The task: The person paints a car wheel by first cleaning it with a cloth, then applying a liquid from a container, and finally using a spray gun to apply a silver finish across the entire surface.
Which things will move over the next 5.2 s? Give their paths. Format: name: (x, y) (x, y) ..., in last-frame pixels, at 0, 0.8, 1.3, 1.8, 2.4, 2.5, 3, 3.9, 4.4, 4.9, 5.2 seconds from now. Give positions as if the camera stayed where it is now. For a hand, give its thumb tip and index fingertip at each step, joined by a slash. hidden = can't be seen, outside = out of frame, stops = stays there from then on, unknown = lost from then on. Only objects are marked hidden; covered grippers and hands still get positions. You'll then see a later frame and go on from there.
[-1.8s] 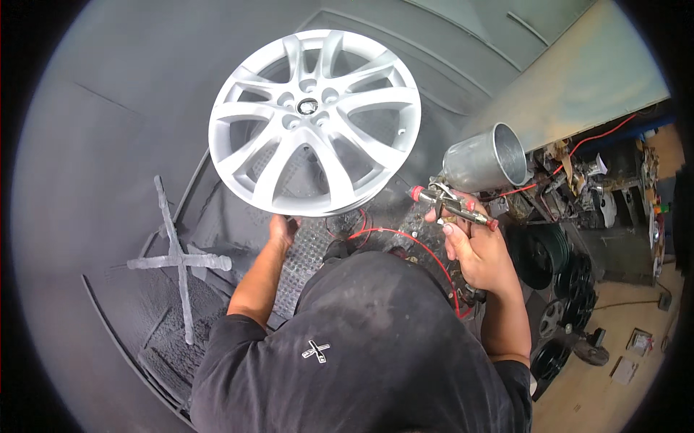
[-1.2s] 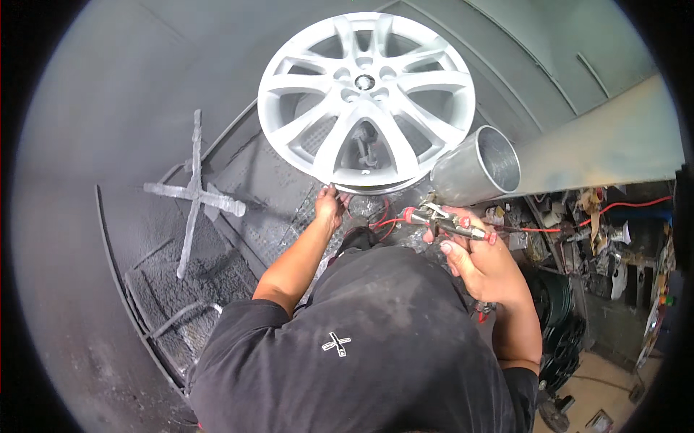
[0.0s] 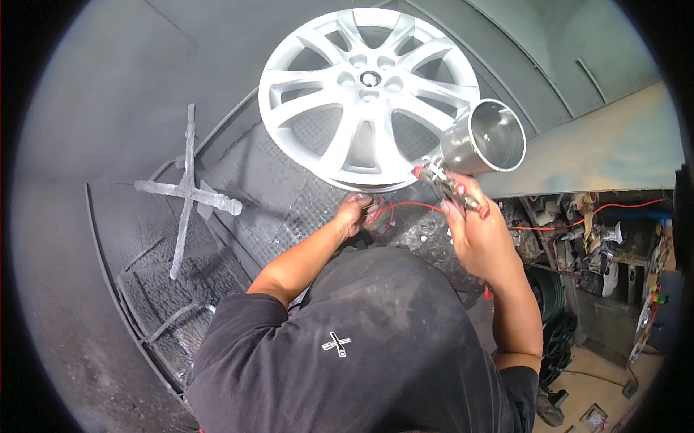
silver alloy car wheel: (370, 89) (369, 84) (367, 83) (368, 83) (365, 84) (363, 82) (369, 82) (372, 79) (384, 83) (412, 81) (412, 81)
metal spray gun with paint cup: (457, 175) (475, 147) (442, 179) (459, 149) (439, 177) (427, 183) (476, 132) (466, 140) (469, 160) (468, 214) (459, 185)
left hand: (369, 198)/(366, 196) (316, 172)/(325, 173) (355, 195)/(361, 197) (308, 168)/(314, 169) (360, 191)/(364, 191) (370, 197)/(371, 196) (324, 173)/(328, 170) (381, 196)/(384, 196) (373, 192)/(374, 190) (369, 246)/(367, 241) (344, 248)/(350, 265)
right hand: (448, 207)/(449, 189) (461, 176)/(465, 156) (437, 211)/(435, 185) (445, 183)/(447, 162) (434, 212)/(431, 183) (423, 221)/(420, 191) (462, 158)/(465, 139) (454, 171)/(455, 149) (461, 190)/(462, 164) (466, 251)/(454, 225) (466, 226)/(449, 194)

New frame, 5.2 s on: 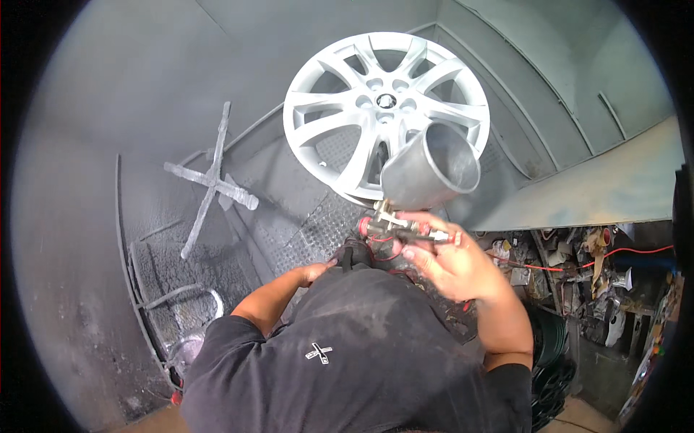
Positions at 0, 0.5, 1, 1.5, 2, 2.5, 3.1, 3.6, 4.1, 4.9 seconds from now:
silver alloy car wheel: (386, 110) (352, 88) (351, 82) (349, 67) (357, 67) (348, 56) (354, 64) (351, 66) (346, 66) (352, 79)
metal spray gun with paint cup: (408, 212) (444, 19) (432, 30) (405, 26) (375, 28) (419, 22) (399, 28) (402, 31) (396, 24) (389, 24)
left hand: (336, 261)/(341, 277) (316, 169)/(319, 172) (311, 141)/(317, 142) (320, 166)/(327, 169) (323, 173)/(330, 178) (319, 155)/(324, 159) (326, 170)/(333, 175) (318, 164)/(325, 168) (316, 165)/(322, 166) (331, 186)/(339, 187)
right hand: (407, 251)/(398, 220) (429, 39)/(433, 56) (420, 47)/(433, 63) (397, 44)/(408, 48) (369, 41)/(373, 40) (411, 35)/(420, 32) (393, 42)/(402, 43) (397, 45)/(405, 41) (389, 40)/(397, 34) (381, 38)/(391, 46)

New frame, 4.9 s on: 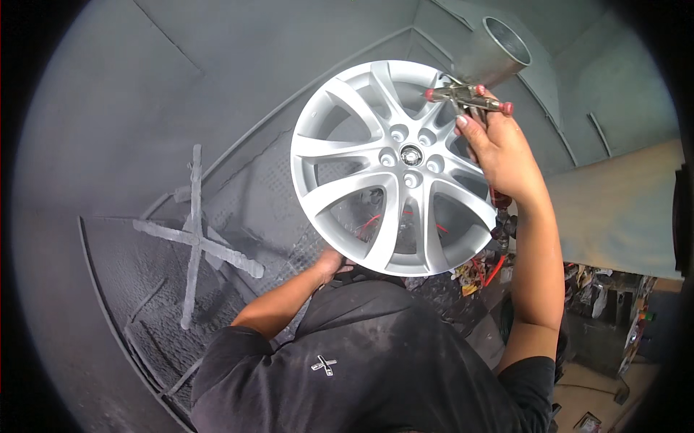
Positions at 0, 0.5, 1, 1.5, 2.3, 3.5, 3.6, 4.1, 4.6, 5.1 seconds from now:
metal spray gun with paint cup: (473, 90) (467, 95) (462, 106) (477, 92) (492, 106) (506, 98) (498, 101) (506, 102) (481, 82) (494, 79)
left hand: (349, 244)/(356, 242) (339, 234)/(347, 236) (324, 221)/(331, 218) (338, 239)/(346, 238) (319, 216)/(324, 213) (327, 228)/(330, 225) (320, 217)/(324, 215) (335, 231)/(342, 230) (355, 253)/(358, 253) (344, 249)/(347, 248)
right hand: (464, 116)/(468, 123) (460, 121)/(464, 103) (457, 139)/(460, 126) (470, 120)/(474, 101) (482, 134)/(487, 114) (496, 126)/(501, 114) (493, 132)/(495, 127) (498, 127)/(504, 109) (475, 114)/(479, 117) (486, 101)/(492, 88)

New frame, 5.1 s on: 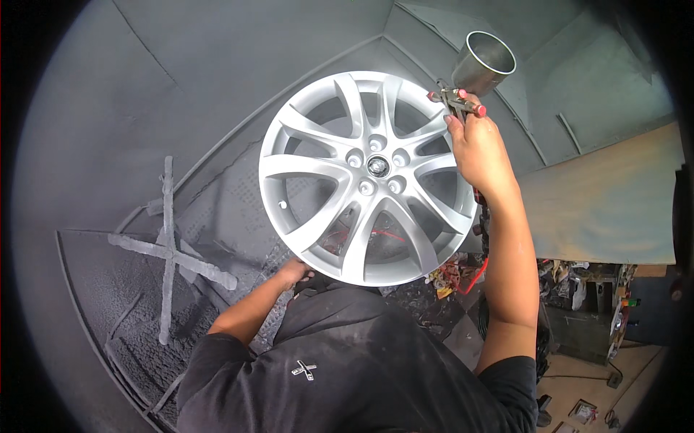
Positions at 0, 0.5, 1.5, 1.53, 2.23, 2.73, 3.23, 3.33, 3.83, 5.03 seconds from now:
silver alloy car wheel: (374, 173) (369, 165) (419, 150) (423, 170) (421, 175) (412, 169) (409, 167) (407, 165) (414, 162) (382, 146)
metal spray gun with paint cup: (461, 93) (481, 91) (537, 243) (538, 253) (518, 280) (496, 288) (487, 291) (486, 291) (492, 302) (538, 263)
left hand: (314, 264)/(317, 262) (273, 178)/(278, 177) (346, 242)/(353, 244) (367, 253)/(375, 257) (358, 298)/(343, 300) (348, 272)/(349, 264) (325, 240)/(336, 238) (319, 239)/(332, 239) (363, 244)/(379, 240) (269, 172)/(280, 180)
right hand: (451, 116)/(459, 102) (468, 113)/(476, 124) (529, 261)/(529, 251) (530, 267)/(530, 256) (506, 298)/(506, 284) (486, 307)/(484, 293) (473, 317)/(475, 300) (472, 318)/(475, 299) (484, 329)/(482, 308) (528, 277)/(530, 263)

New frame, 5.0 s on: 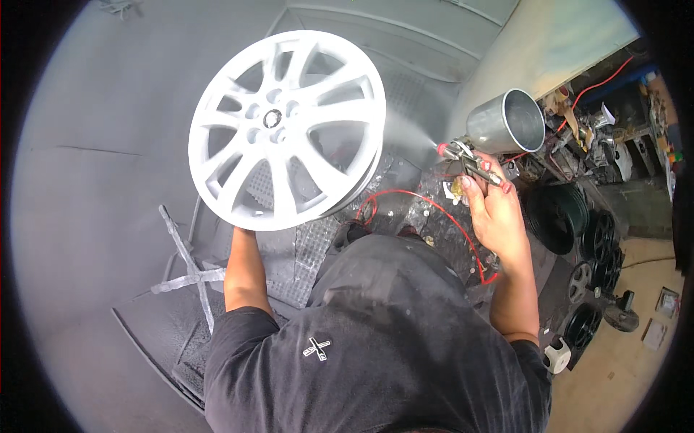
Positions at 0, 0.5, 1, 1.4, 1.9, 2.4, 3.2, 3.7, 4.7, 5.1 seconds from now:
silver alloy car wheel: (280, 124) (274, 126) (268, 141) (253, 150) (245, 150) (251, 144) (247, 148) (254, 142) (248, 144) (260, 135)
metal spray gun with paint cup: (477, 153) (482, 177) (457, 165) (337, 135) (287, 195) (299, 133) (288, 182) (293, 151) (295, 140) (271, 213)
left hand: (240, 186)/(252, 186) (252, 203)/(261, 201) (369, 260)/(370, 254) (278, 213)/(282, 209) (288, 215)/(292, 212) (319, 216)/(323, 214) (275, 212)/(279, 206) (320, 216)/(322, 213) (298, 214)/(299, 212) (344, 219)/(345, 215)
right hand: (467, 178)/(465, 157) (468, 198)/(461, 187) (450, 193)/(442, 170) (352, 173)/(337, 145) (305, 231)/(285, 209) (311, 163)/(293, 142) (300, 214)/(285, 193) (305, 181)/(291, 161) (307, 174)/(295, 153) (288, 243)/(269, 224)

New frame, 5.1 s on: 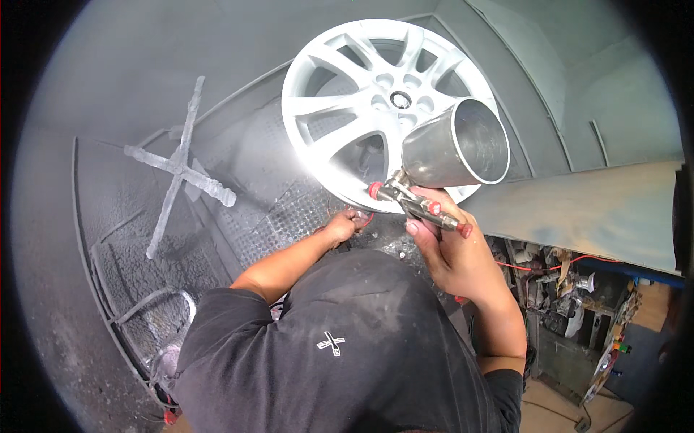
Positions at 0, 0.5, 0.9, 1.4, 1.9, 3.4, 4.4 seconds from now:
silver alloy car wheel: (397, 108) (395, 107) (396, 108) (394, 107) (391, 109) (388, 106) (372, 98)
metal spray gun with paint cup: (423, 189) (478, 157) (418, 189) (473, 170) (476, 184) (542, 246) (522, 286)
left hand: (364, 220)/(365, 218) (315, 176)/(318, 173) (337, 193)/(340, 194) (356, 215)/(358, 216) (343, 201)/(346, 198) (306, 154)/(312, 157) (350, 256)/(347, 249)
right hand: (415, 224)/(412, 197) (460, 185)/(465, 163) (406, 230)/(405, 202) (454, 196)/(458, 174) (458, 213)/(467, 182) (520, 256)/(523, 249) (507, 294)/(511, 281)

